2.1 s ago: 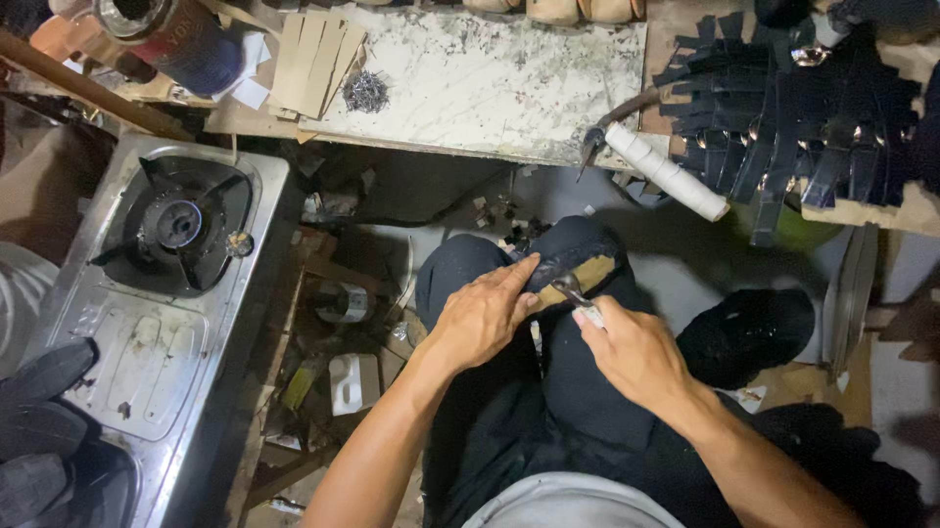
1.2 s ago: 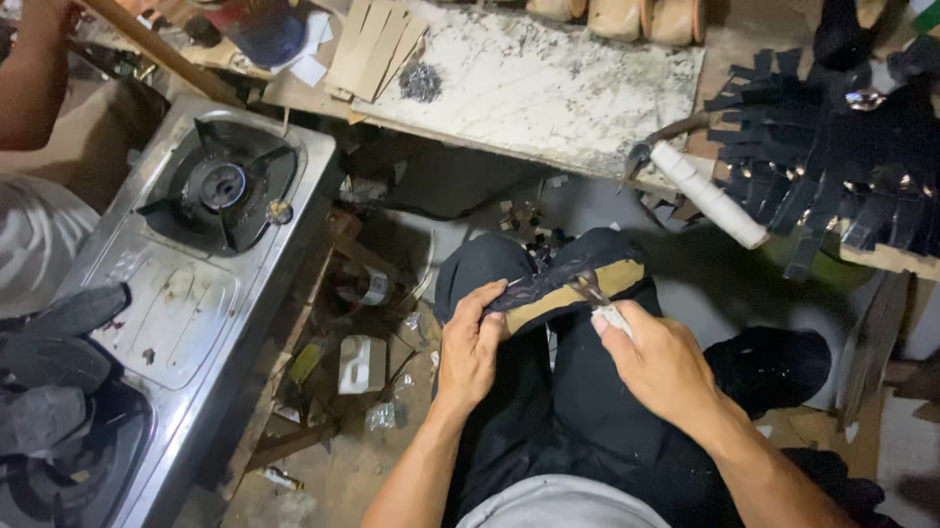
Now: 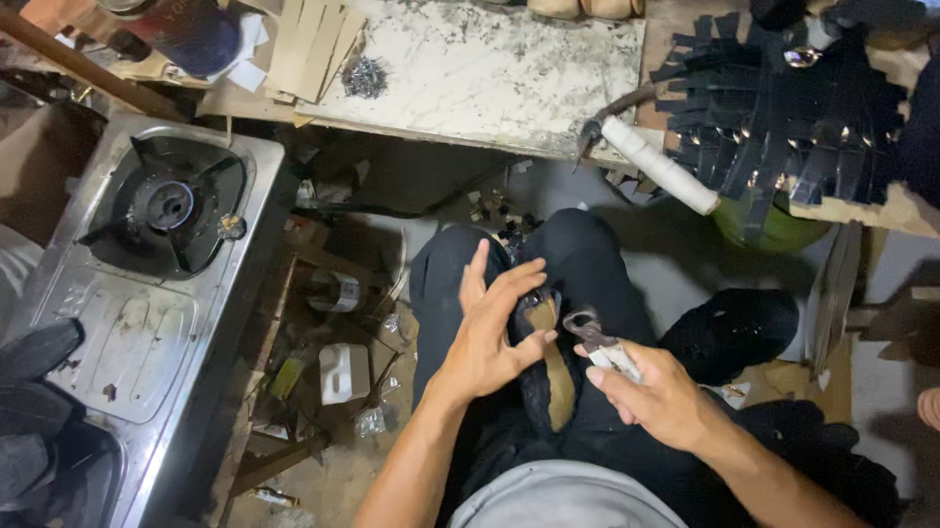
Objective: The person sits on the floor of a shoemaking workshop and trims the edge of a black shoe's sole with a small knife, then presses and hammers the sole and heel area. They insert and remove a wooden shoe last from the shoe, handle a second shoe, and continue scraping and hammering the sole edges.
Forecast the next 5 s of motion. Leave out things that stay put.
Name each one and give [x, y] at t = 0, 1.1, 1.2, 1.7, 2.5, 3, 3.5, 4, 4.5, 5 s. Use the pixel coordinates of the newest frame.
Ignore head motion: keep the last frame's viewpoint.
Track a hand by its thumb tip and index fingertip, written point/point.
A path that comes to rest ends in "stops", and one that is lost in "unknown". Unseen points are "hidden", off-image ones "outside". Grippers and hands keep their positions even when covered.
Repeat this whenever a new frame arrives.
black shoe on a wooden last: [545, 359] [551, 371] [551, 371] [546, 369] [549, 373] [552, 376] [547, 380] [544, 380] [544, 386] [533, 367]
metal pincers with white wrapped handles: [609, 355] [612, 338] [611, 333] [594, 342] [597, 338] [602, 341] [596, 348] [580, 359] [579, 359] [628, 383]
left hand: [543, 341]/[536, 284] [560, 336]/[559, 274] [563, 337]/[561, 271] [557, 349]/[556, 273] [557, 339]/[566, 282] [564, 326]/[570, 280] [554, 324]/[561, 290] [543, 323]/[554, 299] [535, 331]/[545, 304] [509, 283]/[525, 288]
right hand: [595, 374]/[578, 354] [610, 356]/[596, 324] [616, 346]/[592, 310] [622, 353]/[575, 309] [623, 358]/[590, 298] [610, 362]/[598, 308] [601, 361]/[595, 309] [585, 374]/[586, 322] [578, 371]/[580, 345] [598, 377]/[595, 353]

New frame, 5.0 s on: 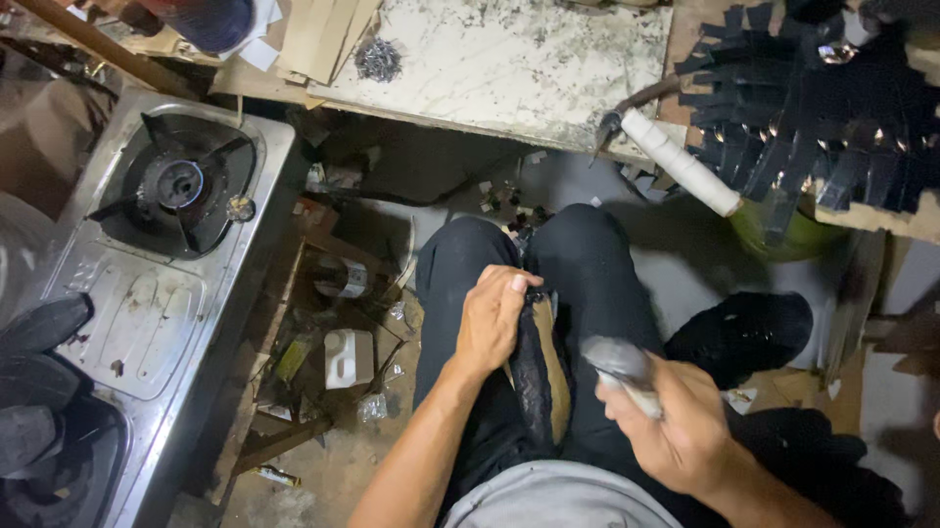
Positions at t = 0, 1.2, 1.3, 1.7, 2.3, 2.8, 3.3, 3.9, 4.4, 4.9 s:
black shoe on a wooden last: [538, 364] [498, 284] [488, 286] [499, 310] [493, 318] [502, 325] [502, 328] [490, 323] [540, 299] [548, 297]
metal pincers with white wrapped handles: [634, 386] [524, 327] [521, 323] [545, 334] [506, 365] [516, 385] [511, 397] [508, 396] [606, 416] [606, 419]
left hand: [517, 277]/[533, 283] [451, 269]/[464, 253] [456, 282]/[465, 253] [481, 319]/[486, 287] [457, 327]/[466, 297] [472, 348]/[477, 317] [480, 359]/[479, 331] [462, 359]/[461, 333] [493, 361]/[467, 284] [497, 359]/[496, 291]
right hand: [604, 378]/[603, 353] [515, 332]/[521, 324] [517, 341]/[524, 345] [544, 347]/[526, 300] [515, 375]/[499, 320] [523, 393]/[515, 334] [514, 405]/[509, 358] [499, 400]/[508, 395] [605, 433]/[595, 394] [596, 383]/[582, 342]

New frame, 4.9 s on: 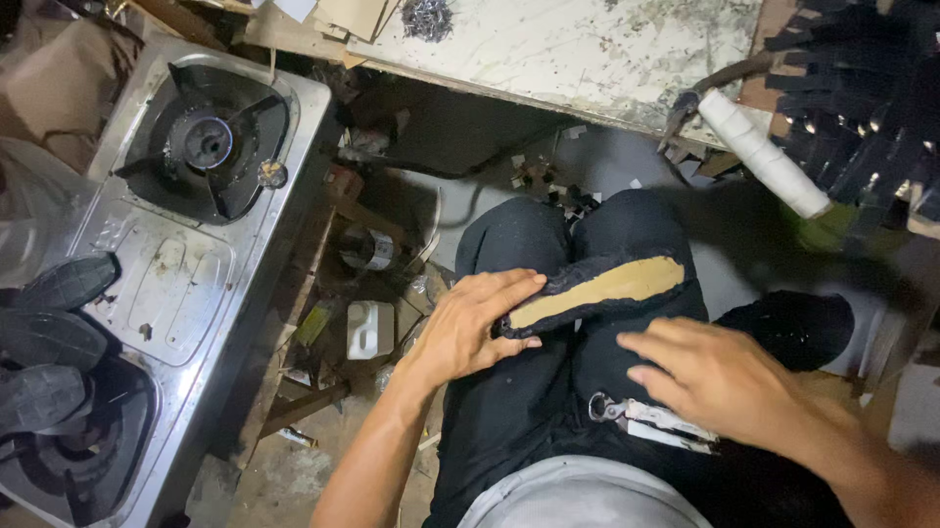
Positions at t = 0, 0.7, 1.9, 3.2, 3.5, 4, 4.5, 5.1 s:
hammer with a white wrapped handle: [749, 141] [741, 175] [670, 394] [588, 323] [609, 335] [635, 330] [846, 446] [704, 302]
left hand: [530, 349]/[536, 280] [537, 357]/[529, 290] [548, 333]/[520, 271] [548, 314]/[521, 255] [541, 319]/[523, 256] [546, 330]/[518, 276] [544, 291]/[553, 240] [537, 296]/[545, 250]
right hand: [635, 384]/[622, 339] [733, 221]/[749, 188] [604, 401]/[593, 352] [588, 361]/[581, 313] [598, 360]/[596, 328] [615, 354]/[612, 322] [822, 463]/[775, 411] [691, 335]/[695, 322]

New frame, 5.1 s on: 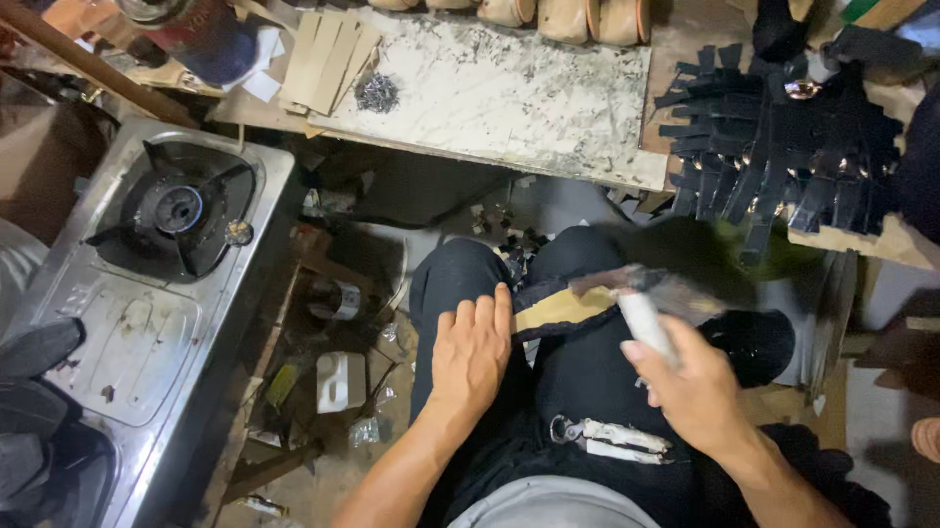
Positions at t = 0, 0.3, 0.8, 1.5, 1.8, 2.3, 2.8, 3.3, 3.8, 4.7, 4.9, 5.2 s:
black shoe on a wooden last: [543, 307] [538, 306] [469, 275] [439, 319] [434, 322] [459, 316] [462, 311] [415, 330] [451, 361] [462, 349] [500, 336] [527, 400]
metal pincers with white wrapped handles: [611, 439] [611, 439] [611, 439] [611, 439] [611, 439] [605, 444] [585, 442] [574, 366] [423, 122] [494, 118] stops
hammer with a white wrapped handle: [645, 320] [658, 322] [753, 488] [614, 156] [623, 172] stops
left hand: [495, 328]/[499, 284] [494, 323]/[500, 275] [436, 302]/[519, 310] [399, 314]/[460, 310] [396, 321]/[449, 311] [424, 314]/[479, 312] [464, 338]/[471, 301] [391, 331]/[450, 328] [416, 360]/[477, 357] [429, 348]/[487, 330] [463, 351]/[531, 384] [512, 413]/[456, 331]
right hand: [638, 351]/[642, 340] [645, 349]/[654, 345] [742, 464]/[731, 424] [620, 179]/[628, 134] [604, 299]/[603, 261] [610, 457]/[604, 417] [578, 456]/[568, 456] [570, 374]/[559, 345] [435, 134]/[430, 126] [494, 423]/[460, 341] [513, 375]/[499, 287] [520, 362]/[510, 292]

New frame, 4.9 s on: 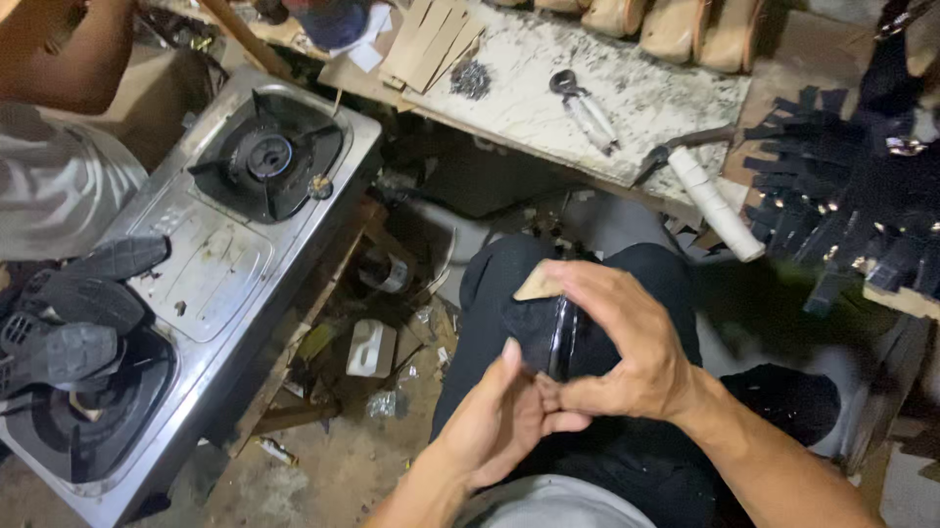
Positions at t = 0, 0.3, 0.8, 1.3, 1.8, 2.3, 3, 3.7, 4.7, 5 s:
black shoe on a wooden last: [549, 326] [559, 396] [571, 390] outside outside outside [561, 389] [593, 387] [600, 397] [611, 403]
left hand: [508, 335]/[569, 379] [542, 406]/[505, 314] [578, 442]/[557, 317] outside/[566, 471] outside/[562, 483] outside/[606, 501] [577, 393]/[537, 289] [606, 411]/[572, 326] [611, 421]/[589, 343] [622, 430]/[607, 348]
right hand: [555, 366]/[564, 276] [559, 358]/[560, 291] [586, 434]/[593, 357] outside/[587, 515] outside/[595, 527] outside/[628, 512] [599, 405]/[619, 359] [615, 401]/[623, 380] [621, 407]/[626, 391] [640, 413]/[643, 410]

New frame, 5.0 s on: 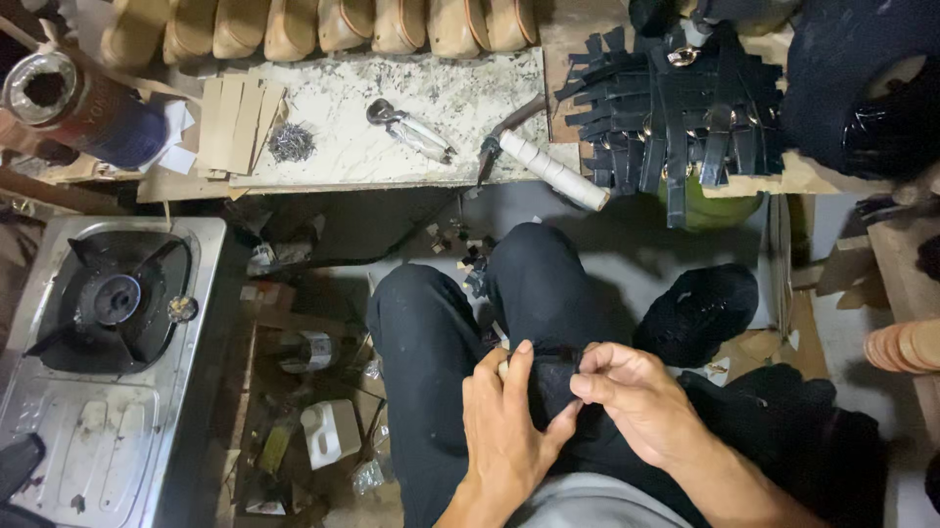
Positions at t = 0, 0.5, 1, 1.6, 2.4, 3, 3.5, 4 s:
black shoe on a wooden last: [552, 387] [520, 387] [530, 361] [575, 353] [545, 364] [551, 362] [549, 335] [518, 302]
left hand: [572, 407]/[521, 342] [519, 353]/[502, 276] [548, 383]/[508, 293] [579, 392]/[540, 303] [560, 384]/[522, 295] [563, 381]/[540, 299] [560, 369]/[534, 283] [529, 337]/[509, 267]
right hand: [582, 383]/[585, 378] [567, 351]/[558, 335] [570, 351]/[564, 346] [613, 339]/[613, 343] [561, 348]/[561, 343] [585, 328]/[602, 346] [511, 229]/[516, 217] [399, 127]/[414, 107]

